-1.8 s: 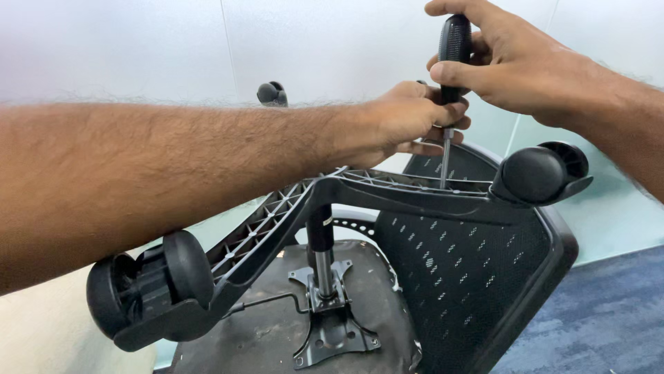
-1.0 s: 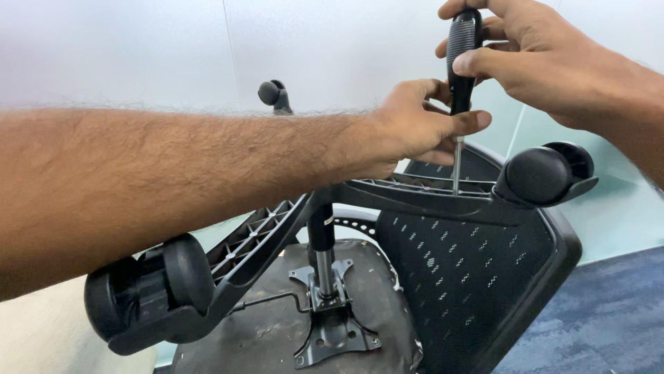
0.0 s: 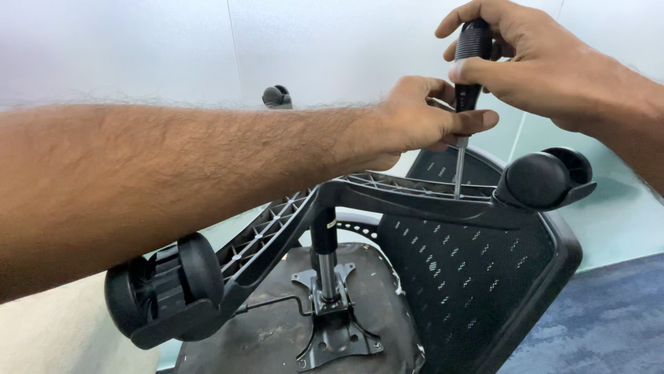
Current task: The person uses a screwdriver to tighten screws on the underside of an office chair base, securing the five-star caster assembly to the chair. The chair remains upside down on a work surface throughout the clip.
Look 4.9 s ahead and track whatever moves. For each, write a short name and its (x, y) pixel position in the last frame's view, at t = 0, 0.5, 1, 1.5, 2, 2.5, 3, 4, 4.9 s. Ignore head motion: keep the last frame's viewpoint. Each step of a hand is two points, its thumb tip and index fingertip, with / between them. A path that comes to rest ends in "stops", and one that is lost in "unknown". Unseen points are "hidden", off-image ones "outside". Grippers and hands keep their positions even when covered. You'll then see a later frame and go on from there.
black-handled screwdriver: (466, 102) (467, 99) (476, 62) (460, 97) (465, 97) (468, 98) (467, 99) (468, 78) (458, 104)
left hand: (489, 119)/(463, 110) (485, 114)/(470, 108) (493, 74)/(491, 78) (489, 98)/(467, 108) (485, 109)/(465, 116) (484, 107)/(463, 113) (480, 99)/(472, 112) (500, 88)/(471, 92) (487, 128)/(459, 117)
right hand: (454, 70)/(444, 34) (452, 75)/(456, 36) (485, 29)/(484, 30) (461, 69)/(460, 28) (461, 74)/(459, 30) (457, 71)/(456, 28) (463, 67)/(449, 24) (457, 38)/(458, 38) (457, 73)/(451, 38)

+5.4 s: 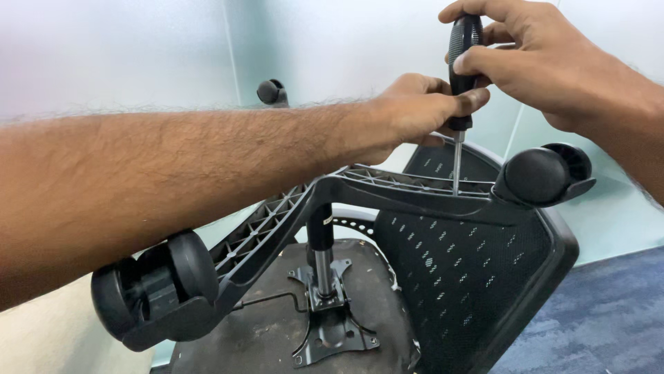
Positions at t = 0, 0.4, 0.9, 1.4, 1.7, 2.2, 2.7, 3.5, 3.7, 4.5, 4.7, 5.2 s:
black-handled screwdriver: (462, 98) (463, 87) (479, 84) (482, 95) (479, 94) (480, 94) (482, 95) (483, 92) (476, 96) (466, 101) (465, 100) (474, 97)
left hand: (479, 99)/(460, 115) (488, 94)/(461, 96) (496, 87)/(479, 93) (492, 115)/(489, 109) (493, 119)/(468, 116) (504, 108)/(475, 107) (503, 110)/(484, 115) (497, 105)/(482, 107) (499, 106)/(482, 109) (471, 122)/(476, 119) (463, 121)/(464, 120) (470, 113)/(474, 115)
right hand: (462, 61)/(448, 15) (458, 50)/(470, 35) (480, 41)/(477, 34) (487, 48)/(475, 7) (468, 60)/(476, 18) (469, 63)/(479, 31) (475, 53)/(474, 23) (476, 64)/(475, 18) (469, 59)/(462, 16) (445, 73)/(455, 22) (445, 74)/(449, 8) (472, 72)/(472, 8)

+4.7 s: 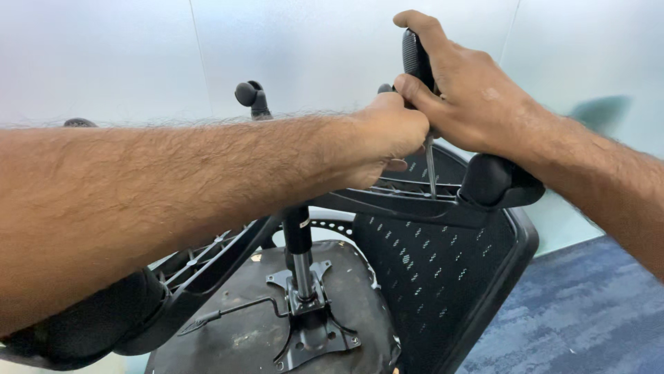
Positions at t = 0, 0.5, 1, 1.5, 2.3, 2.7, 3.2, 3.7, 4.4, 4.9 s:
black-handled screwdriver: (423, 107) (431, 104) (430, 107) (427, 101) (437, 105) (439, 99) (429, 102) (421, 107) (426, 103) (436, 100)
left hand: (422, 127)/(424, 125) (428, 119)/(433, 121) (420, 127)/(416, 113) (417, 121)/(417, 96) (439, 126)/(440, 116) (441, 117)/(442, 108) (428, 118)/(433, 107) (421, 129)/(427, 120) (439, 120)/(436, 115) (443, 119)/(439, 112)
right hand: (403, 83)/(403, 20) (427, 81)/(424, 21) (425, 83)/(439, 19) (406, 75)/(431, 34) (422, 87)/(430, 24) (413, 74)/(431, 9) (431, 79)/(425, 15) (409, 91)/(412, 23) (400, 85)/(407, 13) (409, 73)/(419, 21)

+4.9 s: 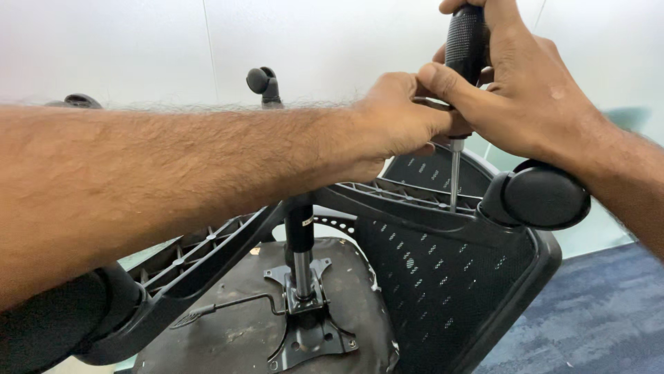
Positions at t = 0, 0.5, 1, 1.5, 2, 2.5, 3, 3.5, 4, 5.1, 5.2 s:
left hand: (467, 123)/(462, 115) (472, 130)/(463, 118) (469, 120)/(457, 109) (469, 126)/(447, 100) (480, 132)/(458, 111) (462, 130)/(446, 124) (463, 126)/(450, 128) (466, 132)/(461, 127) (475, 109)/(471, 108) (463, 113)/(472, 125) (464, 116)/(470, 129)
right hand: (434, 70)/(449, 12) (435, 80)/(454, 5) (438, 70)/(460, 10) (435, 68)/(464, 28) (434, 70)/(460, 32) (441, 75)/(452, 2) (449, 76)/(457, 8) (460, 78)/(465, 13) (451, 64)/outside (462, 79)/(466, 14) (467, 79)/(466, 10)

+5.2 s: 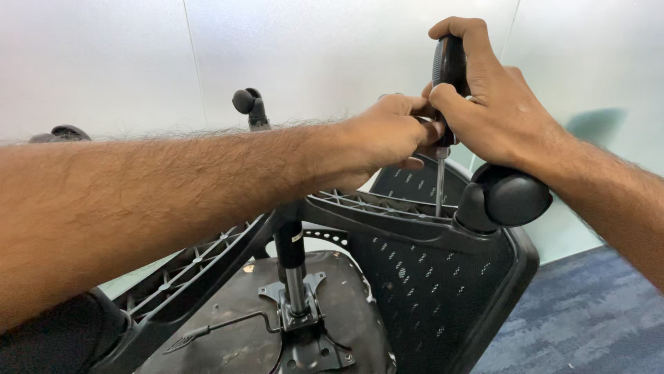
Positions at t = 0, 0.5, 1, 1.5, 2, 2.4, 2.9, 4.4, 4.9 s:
black-handled screwdriver: (445, 121) (442, 120) (441, 119) (440, 119) (435, 117) (436, 118) (462, 93) (448, 117) (450, 116)
left hand: (442, 126)/(449, 138) (440, 128)/(445, 139) (438, 127)/(445, 135) (443, 126)/(447, 134) (430, 131)/(448, 134) (438, 133)/(449, 139) (460, 98)/(469, 106) (470, 131)/(444, 123) (470, 137)/(449, 125)
right hand: (441, 93)/(436, 30) (428, 95)/(437, 31) (432, 93)/(436, 33) (427, 95)/(435, 34) (429, 100)/(427, 29) (426, 95)/(428, 27) (444, 40)/(457, 14) (434, 78)/(434, 41) (441, 76)/(433, 29)

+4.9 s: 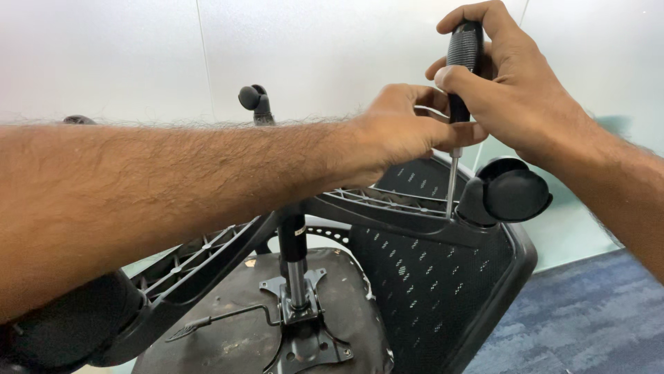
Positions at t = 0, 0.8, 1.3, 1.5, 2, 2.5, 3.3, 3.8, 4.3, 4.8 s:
left hand: (480, 135)/(458, 123) (475, 132)/(457, 130) (476, 140)/(451, 129) (471, 119)/(472, 125) (465, 118)/(471, 121) (471, 118)/(479, 126) (477, 134)/(451, 123) (472, 116)/(471, 120) (478, 133)/(468, 136) (481, 126)/(475, 120)
right hand: (452, 73)/(446, 26) (440, 76)/(450, 35) (437, 79)/(448, 31) (455, 73)/(450, 24) (451, 76)/(453, 36) (442, 74)/(446, 34) (440, 80)/(457, 34) (458, 77)/(449, 27) (454, 71)/(453, 28) (442, 69)/(447, 27)

